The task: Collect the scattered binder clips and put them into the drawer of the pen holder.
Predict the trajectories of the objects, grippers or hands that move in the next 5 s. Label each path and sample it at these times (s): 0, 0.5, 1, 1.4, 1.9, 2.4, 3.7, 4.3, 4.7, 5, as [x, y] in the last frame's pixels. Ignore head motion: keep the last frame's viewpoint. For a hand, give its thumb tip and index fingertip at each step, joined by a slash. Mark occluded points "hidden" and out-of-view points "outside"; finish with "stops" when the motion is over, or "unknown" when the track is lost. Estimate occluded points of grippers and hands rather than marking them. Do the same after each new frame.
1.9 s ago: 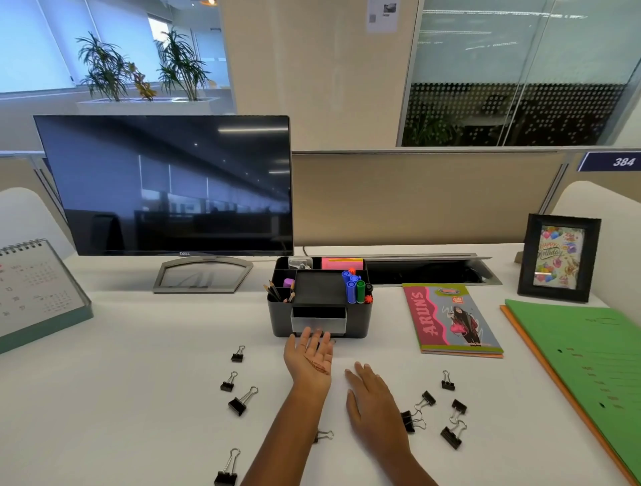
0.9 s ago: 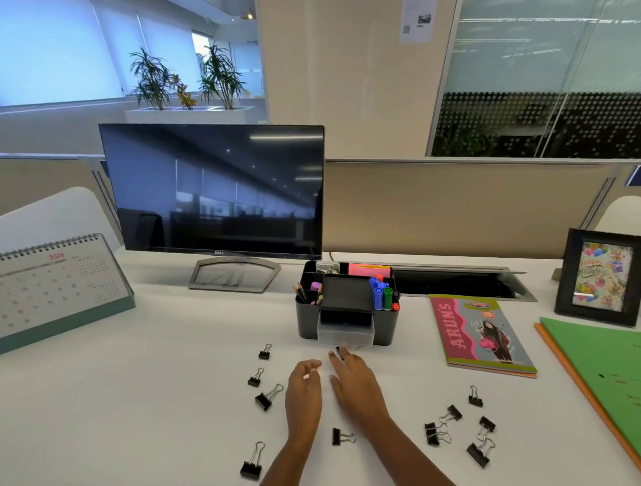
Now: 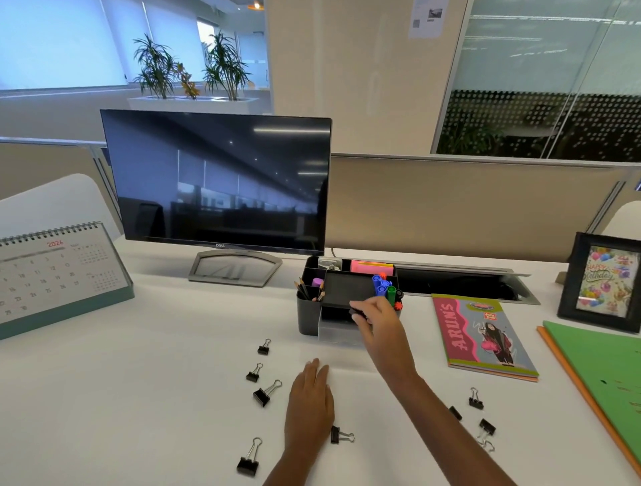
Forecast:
black binder clip: [340, 435] [340, 435] [336, 434] [344, 413] [355, 312] hidden hidden hidden hidden hidden
small black binder clip: [456, 413] [456, 413] [456, 413] [456, 413] hidden hidden hidden [429, 379] [356, 321] hidden
left hand: [328, 395]/[335, 389] [326, 389]/[334, 389] [316, 393]/[319, 387] [318, 398]/[322, 387] [315, 400]/[318, 387] [319, 401]/[326, 389] [315, 398]/[317, 389] [315, 399]/[317, 390] [319, 402]/[319, 392] [321, 402]/[319, 390]
right hand: [355, 315]/[353, 303] [360, 319]/[352, 309] [330, 431]/[329, 418] [337, 423]/[338, 409] [349, 314]/[350, 302] [365, 344]/[363, 327] [460, 407]/[433, 381] [433, 387]/[427, 374] [364, 325]/[359, 311] [390, 351]/[384, 333]

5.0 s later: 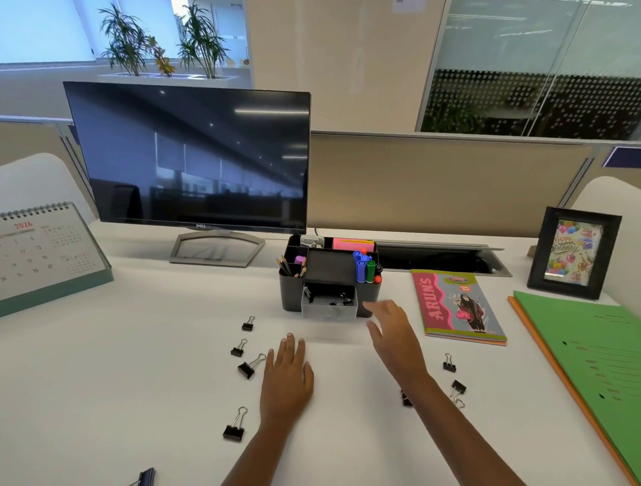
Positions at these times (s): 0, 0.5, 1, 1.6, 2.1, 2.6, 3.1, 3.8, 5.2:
black binder clip: [406, 398] [410, 396] [368, 331] hidden hidden hidden hidden hidden hidden
small black binder clip: [450, 365] [450, 365] [450, 365] [450, 365] [455, 362] [389, 326] [341, 291] hidden hidden
right hand: [370, 321]/[364, 305] [404, 401]/[397, 375] [367, 333]/[361, 325] [364, 302]/[358, 290] [438, 362]/[448, 356] [382, 327]/[377, 322] [342, 289]/[339, 284] [447, 372]/[454, 364] [424, 367]/[412, 366]

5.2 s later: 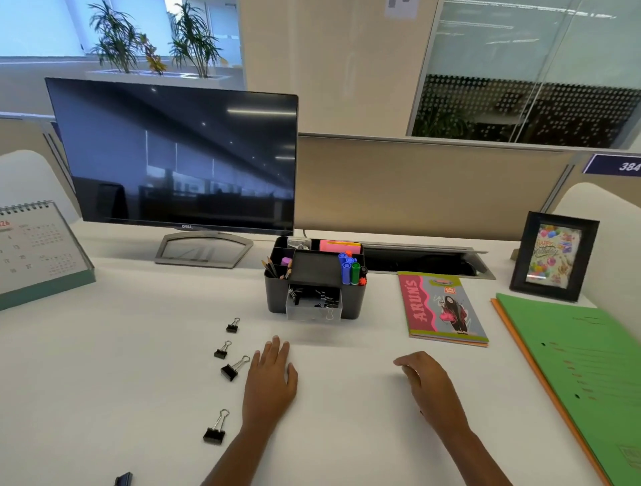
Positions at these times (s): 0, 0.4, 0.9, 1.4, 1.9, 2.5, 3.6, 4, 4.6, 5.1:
black binder clip: hidden [429, 417] [363, 368] [310, 290] hidden hidden hidden hidden hidden hidden
left hand: [287, 371]/[286, 363] [288, 366]/[283, 352] [283, 380]/[284, 371] [285, 379]/[287, 371] [281, 368]/[286, 365] [232, 338]/[232, 331] [251, 339]/[259, 318] [236, 344]/[233, 328] [319, 293]/[323, 291] [284, 347]/[290, 317]
right hand: [407, 369]/[395, 368] [426, 423]/[416, 402] [350, 372]/[352, 358] [309, 292]/[309, 276] [349, 345]/[355, 334] [364, 375]/[373, 364] [369, 375]/[373, 373] [369, 376]/[373, 374] [373, 372]/[374, 363] [372, 374]/[373, 369]

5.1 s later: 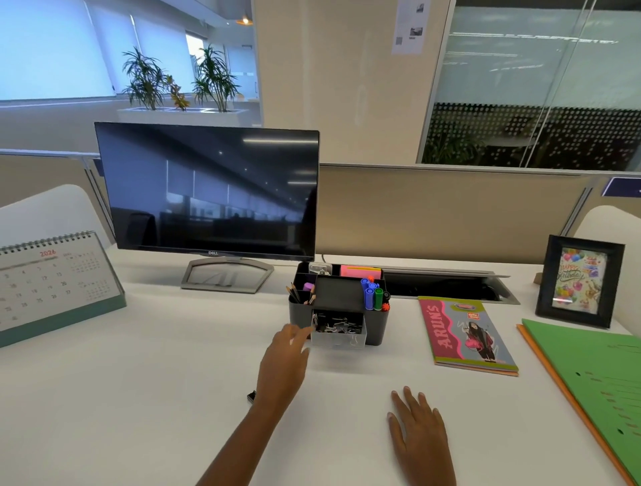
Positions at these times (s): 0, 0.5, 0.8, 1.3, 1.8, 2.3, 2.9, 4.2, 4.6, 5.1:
black binder clip: [251, 397] [265, 389] [291, 361] hidden hidden hidden hidden hidden hidden hidden
black binder clip: [245, 465] [245, 465] [245, 465] [245, 465] [245, 465] [245, 465] [261, 439] hidden hidden hidden
left hand: [309, 373]/[315, 342] [261, 391]/[263, 369] [285, 365]/[294, 343] [337, 320]/[343, 301] [302, 377]/[308, 352] [259, 419]/[254, 415] [256, 437]/[272, 416] [331, 365]/[339, 343] [275, 445]/[286, 409] [193, 475]/[174, 451]
right hand: [399, 402]/[399, 397] [397, 404]/[398, 402] [399, 404]/[401, 393] [400, 401]/[400, 394] [397, 404]/[395, 412] [396, 411]/[397, 418] [397, 429]/[400, 426] [400, 415]/[393, 426] [400, 419]/[396, 425] [395, 425]/[400, 426]

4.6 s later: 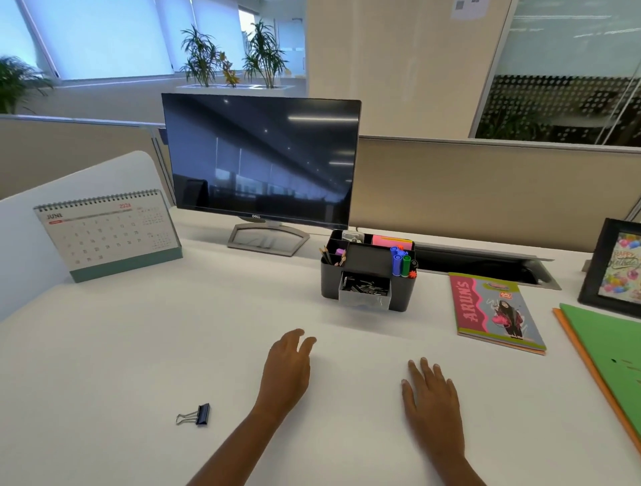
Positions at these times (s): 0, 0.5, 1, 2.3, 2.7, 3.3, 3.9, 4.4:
clear plastic pen holder drawer: [365, 295] [365, 295] [365, 295] [365, 295] [378, 296] [372, 294] [375, 289] [378, 286]
left hand: [301, 380]/[312, 352] [233, 391]/[219, 372] [231, 386]/[243, 369] [368, 280]/[380, 257] [385, 283]/[384, 276] [374, 292]/[369, 275] [375, 277]/[376, 263] [371, 275]/[373, 263]
right hand: [414, 372]/[412, 382] [410, 378]/[416, 383] [410, 375]/[416, 380] [415, 368]/[417, 362] [412, 369]/[412, 363] [410, 369]/[412, 360] [409, 367]/[407, 361] [411, 368]/[413, 360]

